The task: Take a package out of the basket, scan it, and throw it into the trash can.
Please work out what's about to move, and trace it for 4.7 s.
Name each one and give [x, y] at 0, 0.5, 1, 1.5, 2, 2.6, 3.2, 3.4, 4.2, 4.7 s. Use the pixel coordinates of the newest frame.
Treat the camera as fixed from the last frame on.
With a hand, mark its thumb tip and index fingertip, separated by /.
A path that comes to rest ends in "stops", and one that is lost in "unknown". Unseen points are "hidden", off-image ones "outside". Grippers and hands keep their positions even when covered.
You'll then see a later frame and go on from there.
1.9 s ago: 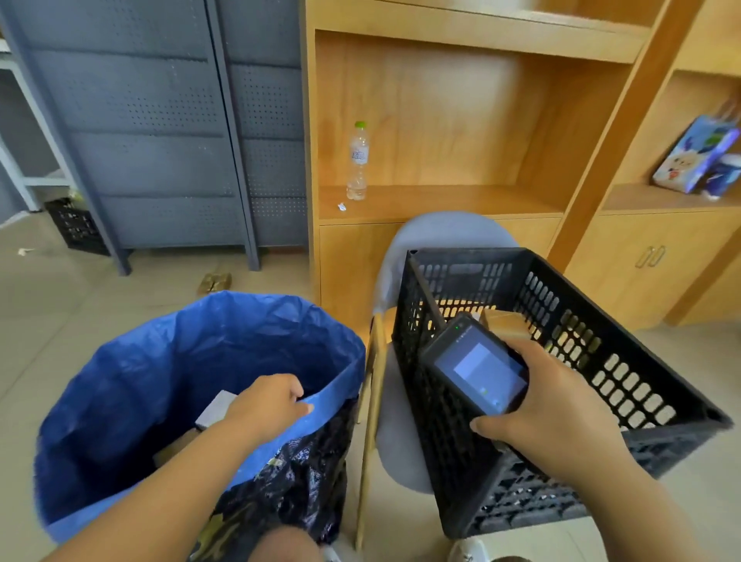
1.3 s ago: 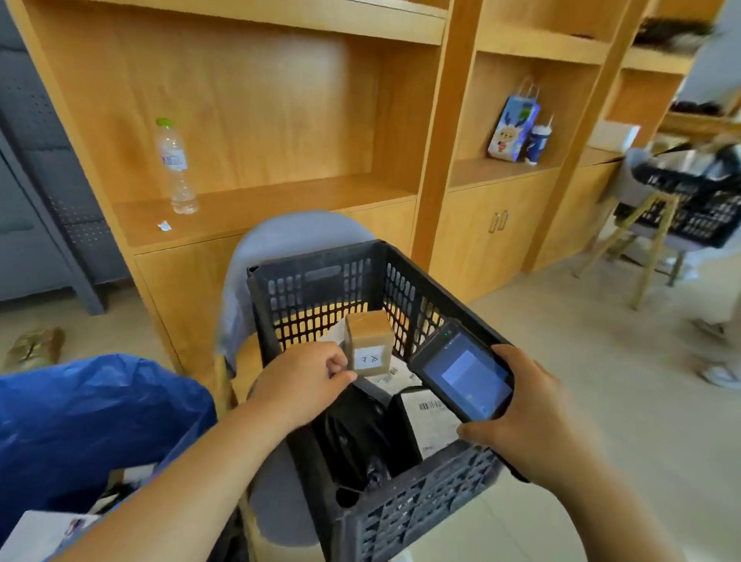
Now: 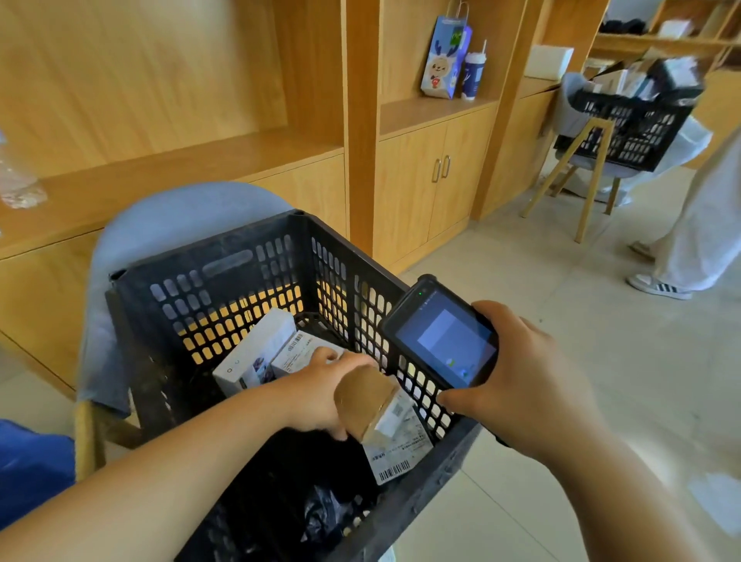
handheld barcode scanner: [442, 335] [464, 353] [468, 414] [430, 477] [364, 520] outside [236, 511] [381, 451] [488, 365] [488, 366]
brown cardboard box: [373, 406] [365, 427] [311, 360] [223, 349] [150, 382] outside hidden hidden hidden hidden
black plastic mailer with white label: [396, 450] [396, 450] [396, 450] [396, 450] [396, 450] [396, 450] [396, 450] [396, 450] [383, 430] [385, 422]
left hand: [347, 434]/[378, 361] [372, 399]/[351, 386] [311, 397]/[273, 352] [227, 443]/[128, 341] [130, 471]/[8, 375] outside outside [86, 525]/[74, 522] [367, 411]/[350, 393] [365, 394]/[361, 387]
right hand: [442, 397]/[465, 314] [463, 418]/[489, 325] [464, 493]/[499, 367] outside/[467, 395] outside/[405, 426] outside outside/[277, 433] outside/[416, 391] [490, 430]/[512, 339] [488, 426]/[512, 335]

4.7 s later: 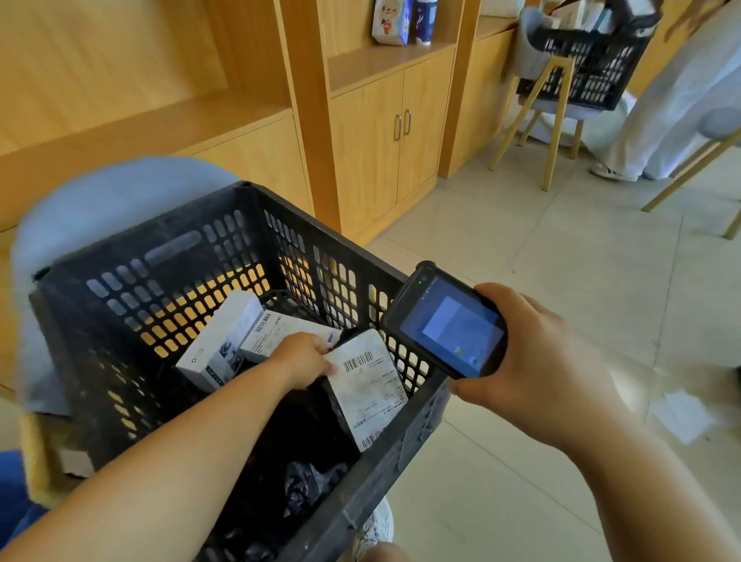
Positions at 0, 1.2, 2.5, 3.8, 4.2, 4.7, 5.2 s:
handheld barcode scanner: [447, 324] [340, 467] outside [296, 279] [296, 269] [301, 264] [250, 386]
black plastic mailer with white label: [359, 390] [134, 393] outside hidden hidden hidden hidden
flat white box with red-marked label: [220, 341] hidden hidden [231, 321] [232, 328] [216, 260] [107, 441]
left hand: [336, 366]/[332, 359] [71, 396]/outside outside [233, 360]/[215, 327] [219, 347]/[211, 349] [190, 295]/[165, 261] outside/[17, 466]
right hand: [450, 384]/[469, 290] outside/[368, 369] outside [307, 318]/[313, 244] [308, 303]/[310, 241] [310, 325]/[320, 225] [257, 513]/[293, 323]

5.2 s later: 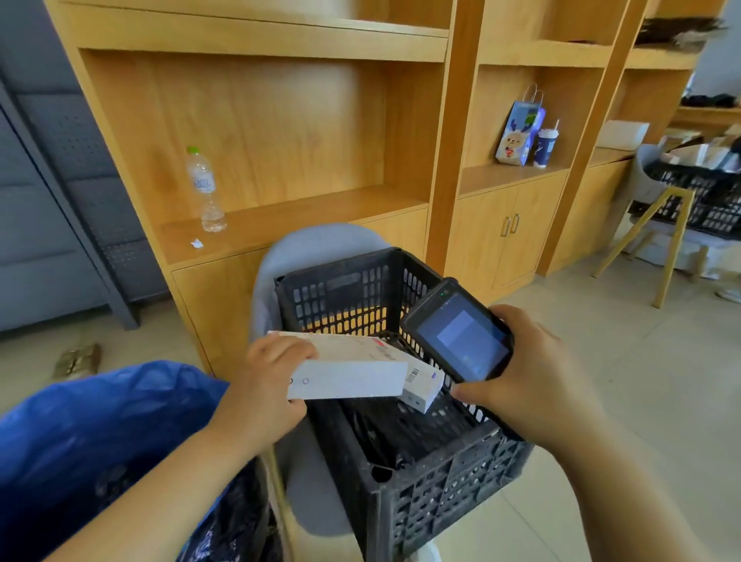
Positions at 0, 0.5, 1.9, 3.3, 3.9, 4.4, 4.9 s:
handheld barcode scanner: [459, 334] [440, 367] [404, 398] [379, 372] [481, 338] [465, 343] [479, 338]
flat white box with red-marked label: [340, 366] [336, 388] [288, 339] hidden hidden hidden hidden
small black plastic mailer with label: [388, 429] [388, 429] [388, 429] [388, 429] [388, 429] [392, 444] [380, 367]
left hand: [290, 400]/[315, 358] [303, 405]/[302, 395] [270, 379]/[232, 345] [247, 408]/[242, 405] [387, 383]/[380, 370] [356, 418]/[367, 401] [385, 338]/[375, 356]
right hand: [453, 391]/[482, 311] [434, 432]/[466, 336] [417, 464]/[418, 360] [384, 436]/[397, 332] [490, 377]/[494, 313] [471, 377]/[478, 316] [486, 376]/[492, 312]

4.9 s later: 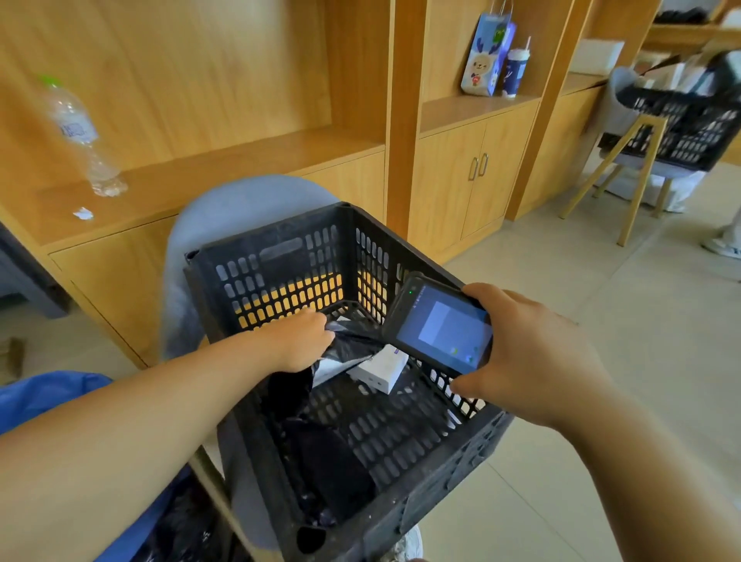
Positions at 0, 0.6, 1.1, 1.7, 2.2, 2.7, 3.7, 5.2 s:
handheld barcode scanner: [440, 326] [411, 388] [357, 456] [339, 484] [347, 489] [176, 521] [304, 431] [419, 301]
white box with blue logo and barcode: [380, 367] [380, 367] [380, 367] [380, 367] [380, 367] [380, 367] [380, 367] [364, 364]
small black plastic mailer with label: [324, 359] [251, 353] [200, 439] [144, 386] [133, 392] outside hidden hidden
left hand: [328, 322]/[317, 345] [212, 324]/[191, 321] [183, 451]/[163, 416] [165, 435]/[122, 363] [161, 435]/[115, 364] outside [102, 450]/[100, 447] [337, 363]/[356, 330]
right hand: [451, 380]/[458, 288] [421, 479]/[439, 324] outside/[380, 390] outside/[351, 407] outside/[366, 426] outside/[208, 453] [321, 531]/[322, 372] [435, 322]/[426, 278]

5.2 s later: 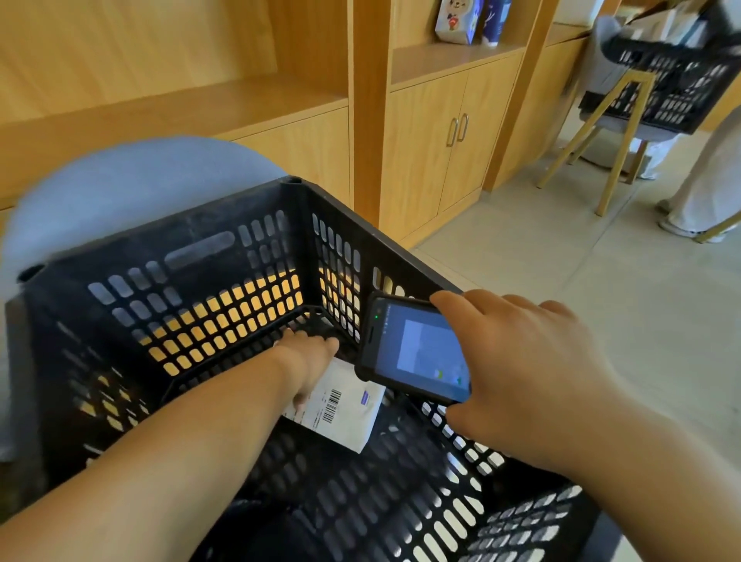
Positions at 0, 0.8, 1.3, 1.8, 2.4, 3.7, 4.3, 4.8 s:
handheld barcode scanner: [417, 349] [493, 470] hidden hidden hidden [483, 503] [454, 449] [454, 454]
white box with blue logo and barcode: [333, 402] [266, 341] [2, 462] hidden hidden hidden hidden hidden
left hand: [296, 406]/[321, 352] [237, 370]/[209, 324] [45, 494]/outside outside unknown
right hand: [446, 384]/[428, 309] outside/[534, 389] unknown

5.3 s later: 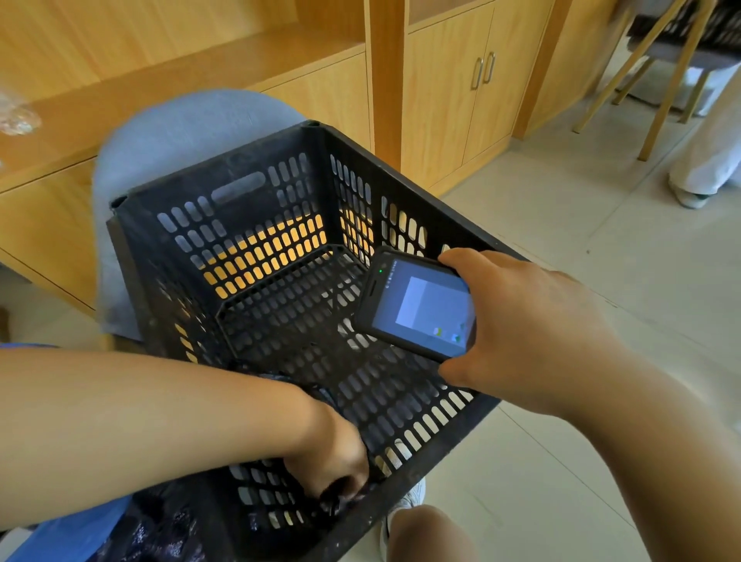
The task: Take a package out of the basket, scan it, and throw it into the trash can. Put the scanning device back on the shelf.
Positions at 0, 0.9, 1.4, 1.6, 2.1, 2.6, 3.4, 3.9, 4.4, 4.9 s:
handheld barcode scanner: [418, 306] [441, 304] [443, 307] [446, 308] [464, 343] [452, 406] [431, 421] outside outside outside
large black plastic mailer with label: hidden [313, 390] [314, 409] [311, 401] [281, 334] [10, 353] outside hidden outside hidden
right hand: [434, 362]/[435, 273] [452, 372]/[466, 257] [449, 373]/[467, 272] [454, 374]/[474, 275] [470, 429]/[504, 273] [457, 528]/[527, 335] [435, 547]/[523, 380] outside outside outside/[12, 517]

